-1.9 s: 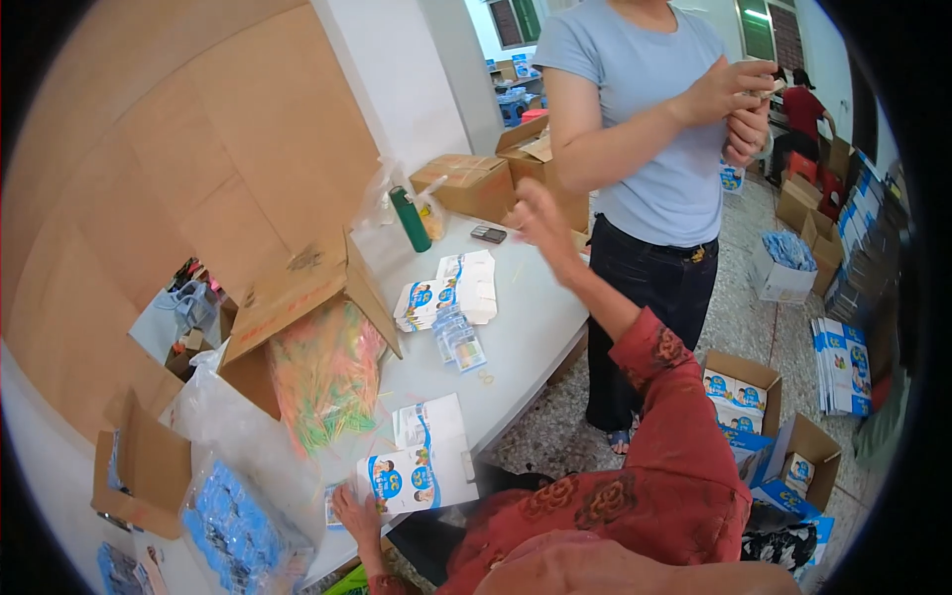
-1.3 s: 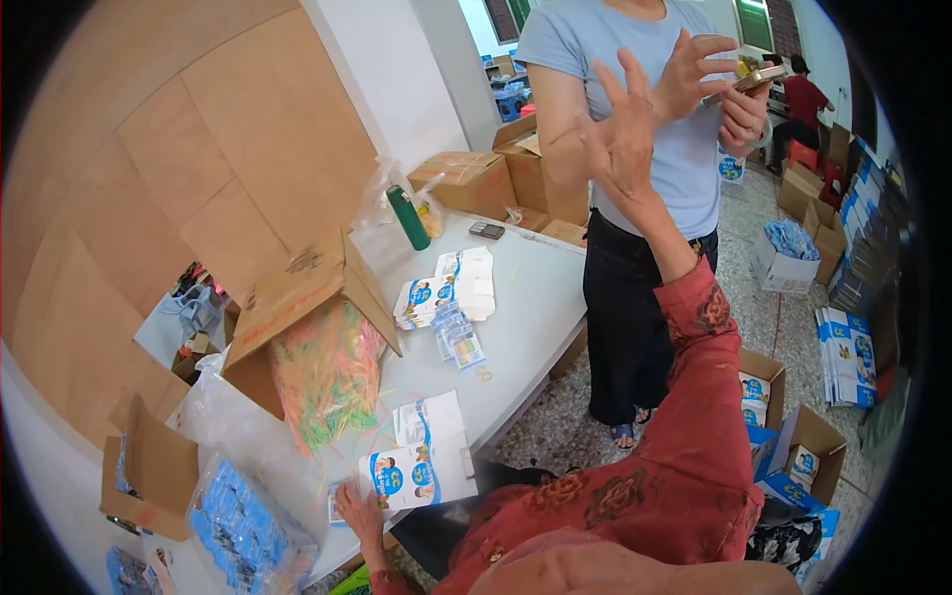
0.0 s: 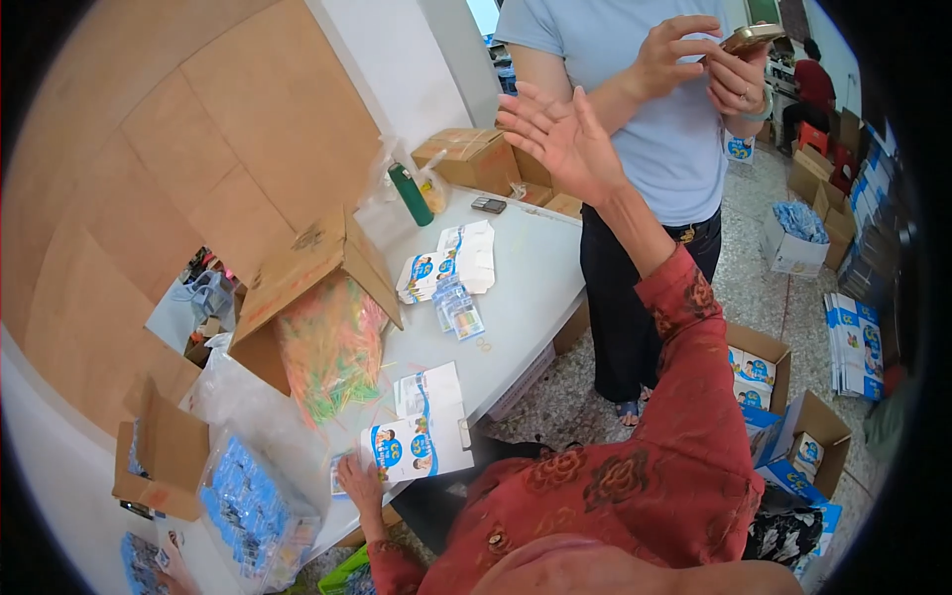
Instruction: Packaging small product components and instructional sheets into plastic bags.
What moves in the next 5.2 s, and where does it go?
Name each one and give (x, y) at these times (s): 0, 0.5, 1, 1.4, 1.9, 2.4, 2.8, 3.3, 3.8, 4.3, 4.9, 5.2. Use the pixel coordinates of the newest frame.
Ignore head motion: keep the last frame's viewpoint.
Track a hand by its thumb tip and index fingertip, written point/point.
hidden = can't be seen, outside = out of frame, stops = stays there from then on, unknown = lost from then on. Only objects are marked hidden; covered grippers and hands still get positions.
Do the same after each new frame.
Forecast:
small blue and clear plastic packet: (342, 473) (342, 473) (342, 473) (342, 473) (344, 465) (345, 467) (346, 466) (343, 467) (342, 465) (344, 467) (363, 433) (380, 433)
left hand: (371, 468)/(352, 456) (372, 469)/(352, 457) (373, 469)/(352, 458) (373, 467)/(353, 456) (349, 475)/(326, 466) (346, 480)/(326, 478) (347, 479)/(324, 477) (350, 478)/(325, 479) (350, 476)/(323, 474) (333, 474)/(325, 472) (365, 436)/(358, 433) (387, 441)/(390, 446)
right hand: (574, 88)/(517, 89) (595, 65)/(593, 10) (527, 87)/(542, 23) (553, 74)/(590, 21) (478, 293)/(461, 278) (480, 257)/(468, 226) (644, 72)/(704, 23) (464, 292)/(444, 257) (438, 366)/(417, 353) (443, 375)/(426, 365) (381, 411)/(386, 407) (386, 418)/(392, 410)

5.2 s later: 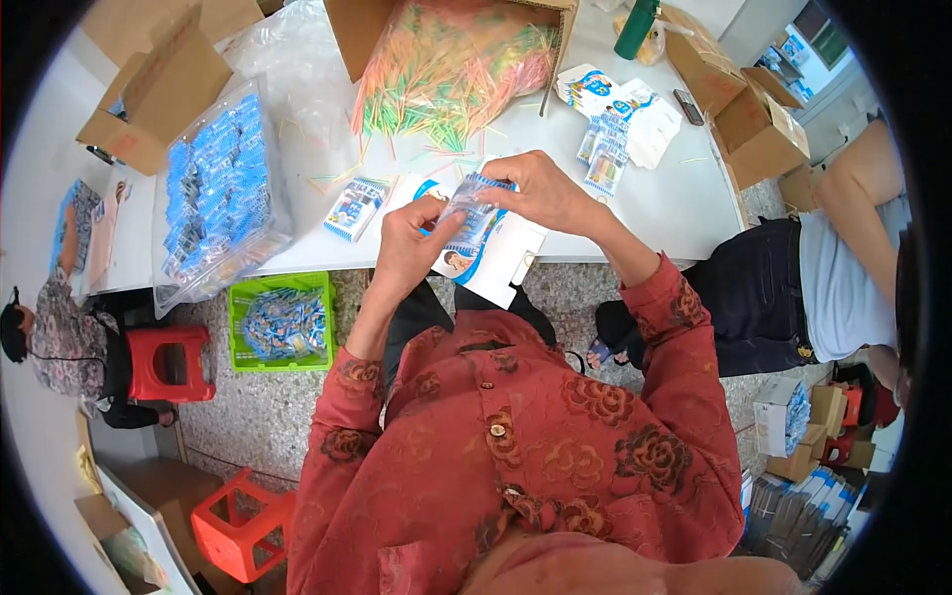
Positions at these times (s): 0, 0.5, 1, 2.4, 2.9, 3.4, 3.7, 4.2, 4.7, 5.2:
small blue and clear plastic packet: (472, 211) (463, 201) (470, 224) (388, 228) stops
left hand: (457, 218)/(452, 223) (454, 215)/(453, 216) (454, 227)/(449, 225) (385, 227)/(380, 230) (390, 236)/(386, 239) stops
right hand: (483, 196)/(493, 191) (484, 200)/(475, 165) (482, 213)/(481, 197) (479, 150)/(456, 141) (447, 147)/(439, 145) (439, 147)/(439, 147) (435, 158)/(433, 152) (461, 178)/(437, 150) (430, 174)/(417, 156) (423, 178)/(422, 177)

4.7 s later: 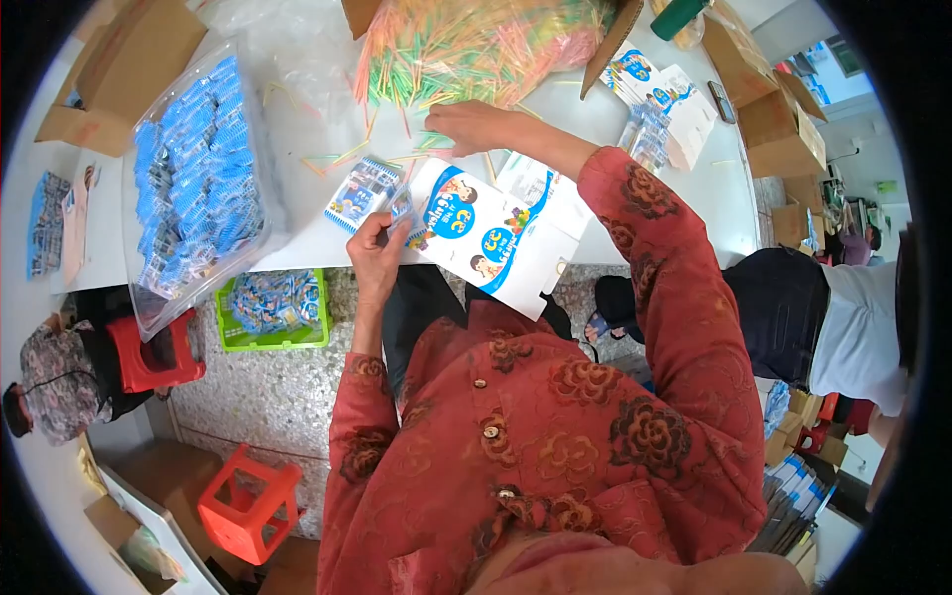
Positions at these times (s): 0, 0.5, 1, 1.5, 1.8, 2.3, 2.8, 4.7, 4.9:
small blue and clear plastic packet: (400, 207) (401, 208) (404, 209) (421, 204) (435, 196) (452, 207) (454, 202) (419, 200) (427, 200)
small bunch of colored candy straws: hidden hidden (437, 140) (485, 125) (487, 129) (472, 174) (460, 180) hidden hidden
small bunch of colored candy straws: hidden hidden hidden hidden hidden hidden hidden (490, 96) (512, 93)
left hand: (401, 226)/(398, 224) (402, 227)/(399, 224) (403, 222)/(395, 221) (423, 219)/(419, 217) (435, 214)/(432, 209) (451, 214)/(448, 208) (452, 215)/(448, 209) (423, 219)/(422, 208) (427, 219)/(426, 209)
right hand: (447, 151)/(432, 129) (439, 156)/(437, 154) (448, 140)/(441, 134) (470, 136)/(472, 135) (479, 139)/(468, 135) (466, 185)/(458, 178) (457, 181)/(445, 169) (487, 105)/(482, 98) (500, 100)/(502, 99)

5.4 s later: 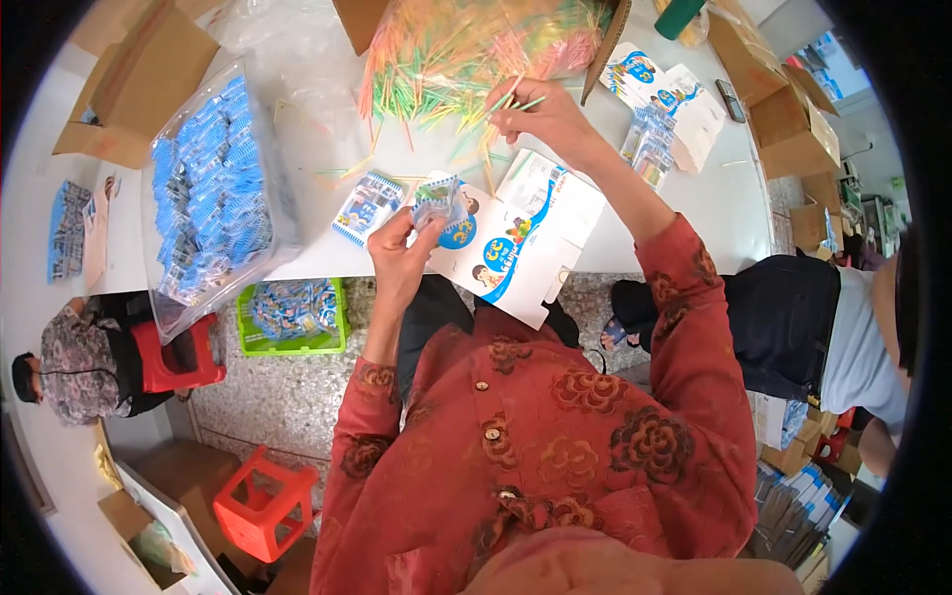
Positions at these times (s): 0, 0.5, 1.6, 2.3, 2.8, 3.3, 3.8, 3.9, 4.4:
small blue and clear plastic packet: (437, 204) (460, 211) (468, 211) (457, 202) (463, 207) (465, 198) (439, 193) (419, 195) (445, 201)
small bunch of colored candy straws: (501, 109) (484, 155) (485, 162) (476, 155) (481, 162) (466, 188) (450, 199) (433, 203) (456, 211)
left hand: (435, 226)/(433, 215) (456, 226)/(456, 218) (463, 224)/(461, 213) (460, 220)/(462, 206) (463, 221)/(464, 205) (463, 216)/(465, 203) (434, 209)/(438, 199) (423, 211)/(427, 199) (441, 218)/(444, 209)
right hand: (495, 120)/(490, 114) (477, 169)/(467, 162) (476, 178)/(481, 170) (469, 174)/(463, 159) (476, 188)/(470, 174) (460, 162)/(444, 161) (486, 181)/(466, 154) (501, 215)/(486, 194) (506, 247)/(503, 242)

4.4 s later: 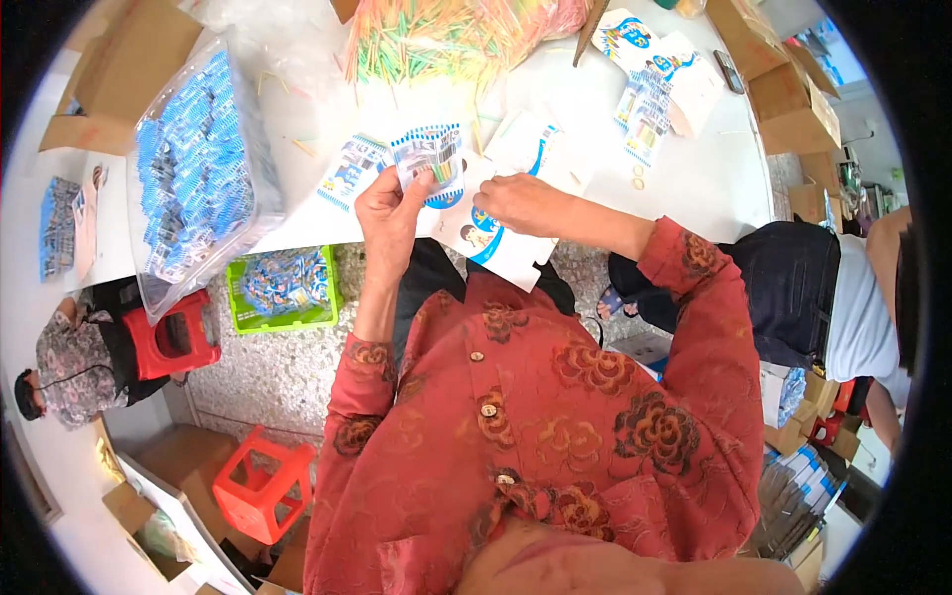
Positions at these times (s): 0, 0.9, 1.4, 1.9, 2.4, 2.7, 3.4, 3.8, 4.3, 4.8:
small blue and clear plastic packet: (428, 159) (456, 169) (479, 182) (498, 201) (504, 201) (503, 201) (513, 186) (506, 195) (491, 200) (648, 108)
left hand: (424, 176)/(428, 167) (453, 187)/(454, 180) (460, 197)/(465, 186) (477, 206)/(481, 197) (485, 199)/(490, 189) (486, 198)/(491, 191) (467, 194)/(467, 185) (485, 221)/(483, 209) (486, 223)/(482, 207) (417, 190)/(412, 179)
right hand: (495, 208)/(491, 203) (489, 139)/(478, 115) (511, 143)/(506, 129) (526, 161)/(521, 151) (542, 161)/(542, 154) (527, 174)/(524, 165) (519, 215)/(515, 180) (516, 222)/(510, 195) (498, 212)/(491, 194) (639, 131)/(644, 123)

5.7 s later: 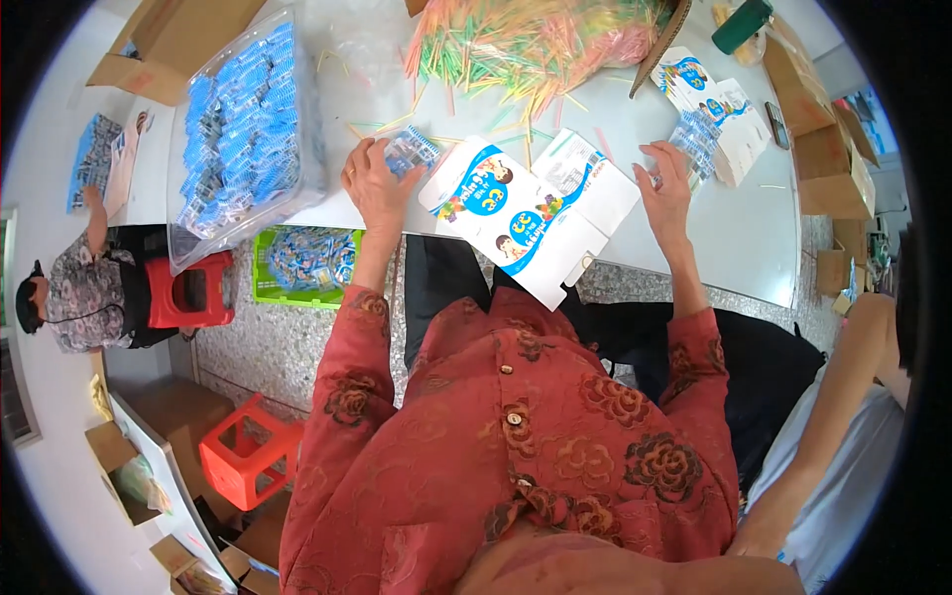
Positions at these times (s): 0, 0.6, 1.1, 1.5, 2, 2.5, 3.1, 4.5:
small blue and clear plastic packet: (409, 152) (419, 154) (471, 199) (472, 200) (457, 199) (468, 211) (427, 208) (427, 187)
left hand: (416, 168)/(383, 143) (407, 158)/(397, 148) (460, 199)/(453, 189) (460, 214)/(454, 211) (458, 212)/(452, 214) (470, 222)/(463, 219) (429, 219)/(421, 229) (429, 204)/(424, 205)
right hand: (640, 168)/(644, 150) (545, 155)/(544, 135) (478, 192)/(479, 182) (469, 199)/(471, 183) (472, 211)/(464, 193) (481, 209)/(475, 200) (545, 104)/(545, 102) (537, 88)/(530, 86)

